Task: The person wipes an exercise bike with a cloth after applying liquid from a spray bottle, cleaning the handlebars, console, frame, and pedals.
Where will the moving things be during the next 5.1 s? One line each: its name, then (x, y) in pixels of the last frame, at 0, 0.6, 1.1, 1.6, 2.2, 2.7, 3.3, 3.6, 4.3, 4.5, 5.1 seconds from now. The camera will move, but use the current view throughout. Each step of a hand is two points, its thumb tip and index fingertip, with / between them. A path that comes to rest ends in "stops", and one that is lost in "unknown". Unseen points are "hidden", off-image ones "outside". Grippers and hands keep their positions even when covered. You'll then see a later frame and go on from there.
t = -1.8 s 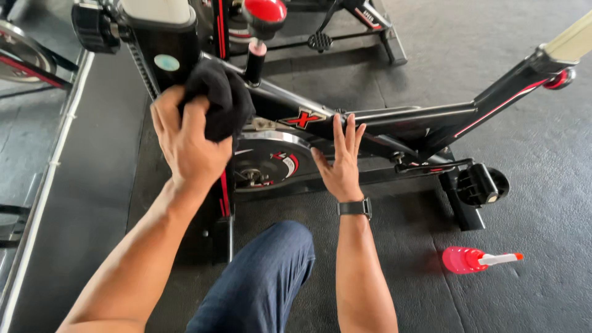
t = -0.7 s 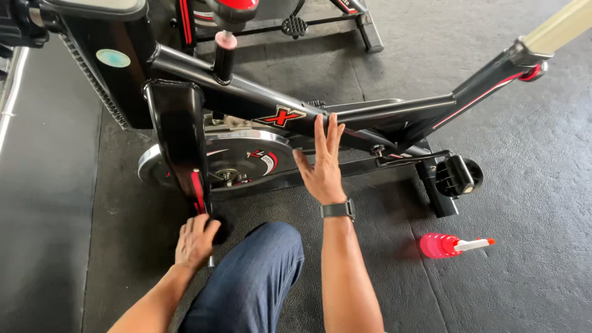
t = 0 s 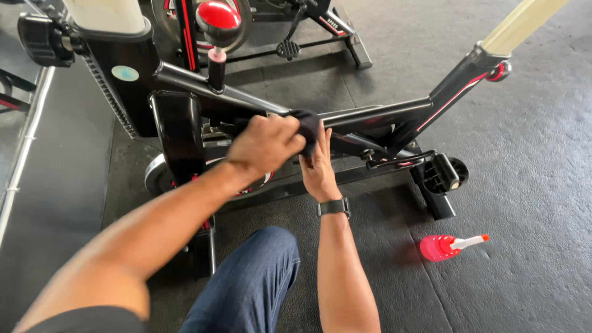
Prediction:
black cleaning cloth: (303, 130) (272, 105) (334, 135) (352, 139) (333, 104) (350, 107) (364, 126) (390, 116) (408, 108) (382, 114) (398, 116)
left hand: (290, 136)/(294, 136) (265, 95)/(272, 83) (321, 135)/(335, 125) (356, 149)/(350, 151) (325, 104)/(330, 91) (398, 102)/(403, 91) (351, 164)/(371, 143) (367, 138)/(399, 113) (391, 127)/(396, 92) (360, 121)/(379, 103) (393, 126)/(382, 104)
right hand: (302, 156)/(308, 127) (309, 162)/(315, 148) (315, 212)/(315, 215) (321, 230)/(320, 233) (317, 226)/(316, 228) (328, 237)/(327, 241) (312, 214)/(312, 216) (318, 224)/(316, 228) (333, 207)/(328, 207) (340, 179)/(338, 179) (430, 108)/(431, 100)

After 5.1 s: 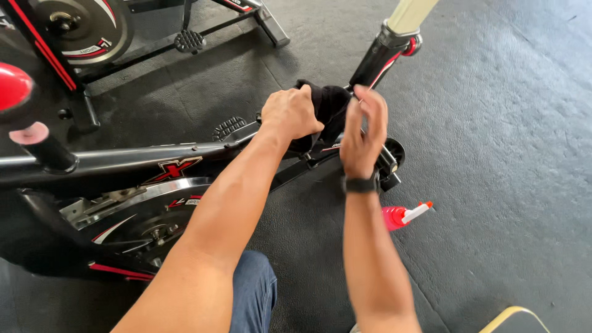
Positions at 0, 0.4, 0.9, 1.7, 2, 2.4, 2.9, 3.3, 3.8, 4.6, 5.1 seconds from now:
black cleaning cloth: (324, 109) (311, 96) (310, 105) (309, 108) (304, 107) (314, 102) (321, 91) (295, 109) (306, 104) (313, 99) (286, 99)
left hand: (321, 122)/(304, 99) (312, 112)/(323, 73) (307, 113)/(300, 80) (292, 131)/(305, 94) (296, 124)/(293, 85) (313, 102)/(308, 88) (311, 120)/(311, 78) (289, 138)/(290, 95) (306, 118)/(296, 88) (307, 125)/(289, 99) (278, 122)/(263, 105)
right hand: (352, 103)/(352, 94) (310, 106)/(316, 82) (308, 118)/(318, 92) (295, 137)/(320, 106) (298, 137)/(313, 105) (321, 111)/(331, 81) (304, 124)/(325, 96) (286, 153)/(304, 117) (309, 127)/(319, 94) (230, 210)/(216, 189) (281, 149)/(281, 126)

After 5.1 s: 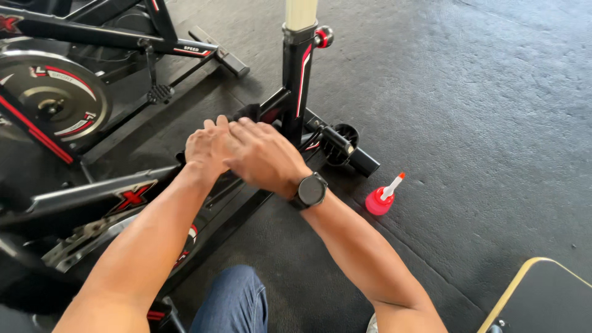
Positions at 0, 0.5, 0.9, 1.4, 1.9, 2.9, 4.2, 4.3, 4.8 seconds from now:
black cleaning cloth: (240, 118) (253, 118) (251, 117) (251, 126) (275, 102) (246, 125) (240, 136) (245, 133) (276, 99)
left hand: (238, 139)/(222, 129) (263, 128)/(235, 121) (257, 140)/(232, 116) (254, 149)/(229, 117) (278, 99)/(269, 97) (255, 144)/(253, 106) (245, 156)/(222, 124) (253, 153)/(221, 122) (284, 99)/(273, 82)
right hand: (227, 158)/(223, 139) (270, 149)/(282, 108) (274, 151)/(277, 111) (281, 141)/(284, 101) (293, 131)/(281, 94) (270, 158)/(262, 118) (272, 156)/(268, 123) (270, 158)/(265, 122) (291, 137)/(286, 98)

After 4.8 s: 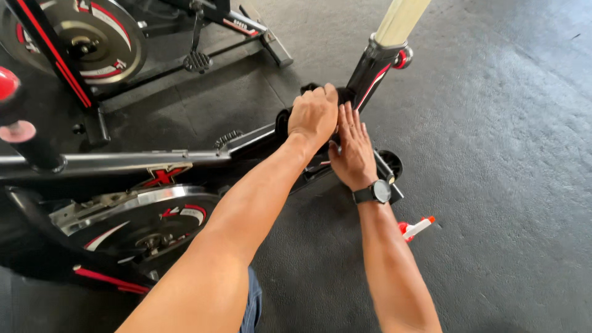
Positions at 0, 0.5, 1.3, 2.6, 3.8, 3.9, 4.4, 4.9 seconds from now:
black cleaning cloth: (326, 102) (328, 104) (324, 111) (295, 116) (276, 125) (278, 122) (332, 106) (327, 97)
left hand: (333, 104)/(327, 84) (318, 117)/(336, 94) (325, 135)/(313, 93) (303, 145)/(277, 111) (275, 152)/(255, 120) (281, 151)/(257, 118) (329, 132)/(315, 99) (342, 121)/(338, 71)
right hand: (332, 147)/(340, 105) (326, 163)/(337, 123) (326, 156)/(331, 120) (340, 137)/(358, 106) (335, 159)/(341, 131) (336, 157)/(345, 126) (347, 120)/(364, 99) (340, 145)/(355, 118)

